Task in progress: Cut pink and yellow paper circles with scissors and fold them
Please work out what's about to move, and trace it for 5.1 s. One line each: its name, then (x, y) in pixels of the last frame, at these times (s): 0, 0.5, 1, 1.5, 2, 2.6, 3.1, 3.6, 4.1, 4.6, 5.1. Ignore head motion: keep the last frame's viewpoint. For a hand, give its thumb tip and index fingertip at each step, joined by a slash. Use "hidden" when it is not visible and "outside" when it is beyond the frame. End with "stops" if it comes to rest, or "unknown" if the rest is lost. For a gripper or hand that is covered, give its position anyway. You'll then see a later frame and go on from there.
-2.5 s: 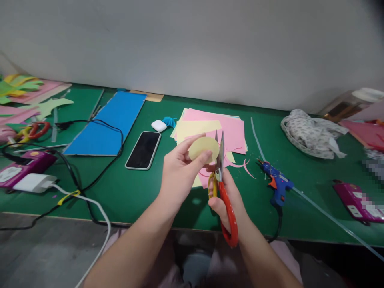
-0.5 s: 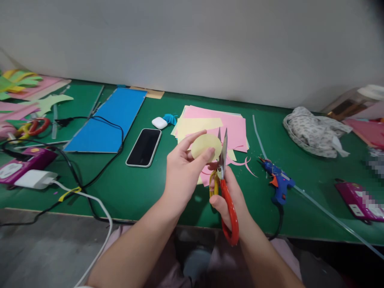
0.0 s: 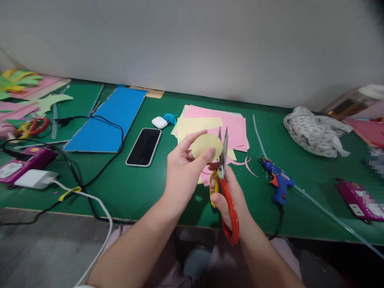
yellow paper circle: (206, 148) (206, 148) (206, 148) (206, 147) (205, 147) (203, 146) (202, 146) (202, 145) (200, 144) stops
left hand: (217, 147)/(207, 131) (217, 147)/(206, 131) (217, 147)/(207, 132) (217, 147)/(208, 132) (216, 148)/(207, 131) (215, 148)/(206, 132) (213, 150)/(206, 132) (212, 148)/(205, 131) (210, 147)/(203, 129) (209, 145)/(201, 127) (209, 145)/(201, 126)

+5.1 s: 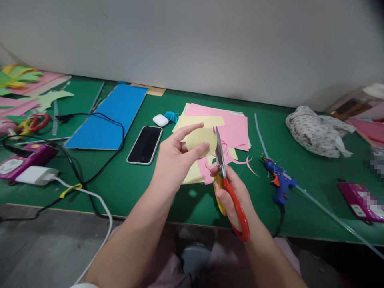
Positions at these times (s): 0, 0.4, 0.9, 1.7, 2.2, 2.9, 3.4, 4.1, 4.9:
yellow paper circle: (201, 142) (200, 141) (201, 140) (200, 139) (201, 141) (222, 170) (226, 170) (234, 165) (225, 154)
scissors with red and yellow handles: (223, 174) (223, 174) (223, 175) (223, 175) (226, 174) (252, 168) (252, 166) (265, 166) (266, 165)
left hand: (212, 144)/(203, 124) (211, 143)/(202, 124) (210, 142)/(201, 123) (209, 140)/(199, 123) (210, 143)/(202, 125) (228, 173)/(226, 139) (228, 163)/(222, 136) (242, 168)/(231, 147) (231, 156)/(221, 136)
right hand: (214, 187)/(210, 173) (216, 189)/(210, 173) (215, 189)/(210, 173) (214, 188)/(210, 173) (220, 194)/(212, 164) (234, 170)/(236, 158) (230, 172)/(238, 155) (240, 166)/(254, 154) (250, 165)/(254, 153)

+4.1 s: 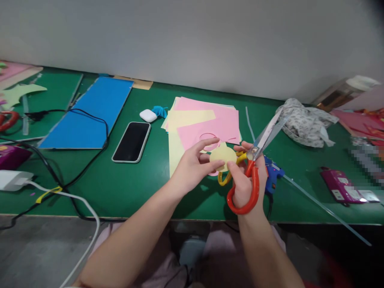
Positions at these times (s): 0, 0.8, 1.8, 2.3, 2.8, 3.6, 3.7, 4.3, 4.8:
yellow paper circle: (223, 158) (213, 148) (200, 140) (202, 141) (202, 140) (202, 140) (202, 140) (200, 139) (199, 139)
scissors with red and yellow handles: (252, 158) (253, 158) (218, 170) stops
left hand: (230, 162)/(220, 141) (218, 150)/(209, 130) (207, 140)/(204, 131) (208, 139)/(206, 131) (207, 139)/(204, 132) stops
right hand: (228, 160)/(241, 147) (237, 158)/(242, 146) (208, 200)/(205, 158) (210, 194)/(206, 159) (208, 193)/(205, 159) (210, 190)/(205, 161) (210, 189)/(204, 160) (209, 187)/(204, 162) (210, 187)/(203, 163)

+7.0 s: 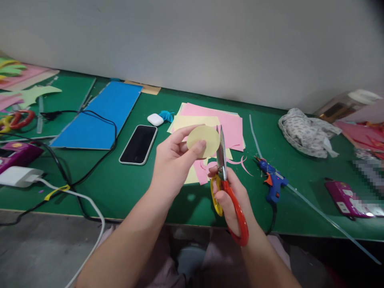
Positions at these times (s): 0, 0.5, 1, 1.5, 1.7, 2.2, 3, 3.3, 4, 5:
yellow paper circle: (203, 142) (203, 141) (202, 140) (201, 140) (201, 140) (201, 139) (200, 139) (199, 139) (197, 137) (196, 137)
left hand: (208, 141)/(203, 127) (208, 141)/(203, 127) (205, 140)/(201, 126) (206, 139)/(201, 126) (205, 138)/(201, 125) (205, 138)/(200, 125) (202, 137)/(198, 123) (202, 136)/(198, 123) (201, 135)/(196, 122) (197, 134)/(193, 121)

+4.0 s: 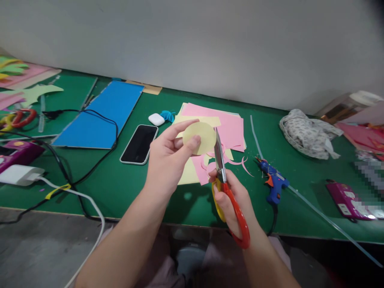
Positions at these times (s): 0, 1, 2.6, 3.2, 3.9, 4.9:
yellow paper circle: (199, 138) (198, 137) (225, 165) (233, 171) (228, 164) (209, 149)
scissors with red and yellow handles: (223, 178) (222, 178) (249, 168) (267, 169) (262, 169) (229, 176)
left hand: (203, 135)/(198, 122) (199, 134)/(195, 121) (223, 170)/(227, 175) (229, 164)/(230, 147) (235, 169)/(229, 142) (215, 147)/(208, 127)
right hand: (213, 190)/(209, 176) (212, 190)/(208, 177) (241, 168)/(231, 158) (241, 168)/(255, 156) (237, 168)/(251, 156) (227, 211)/(215, 163)

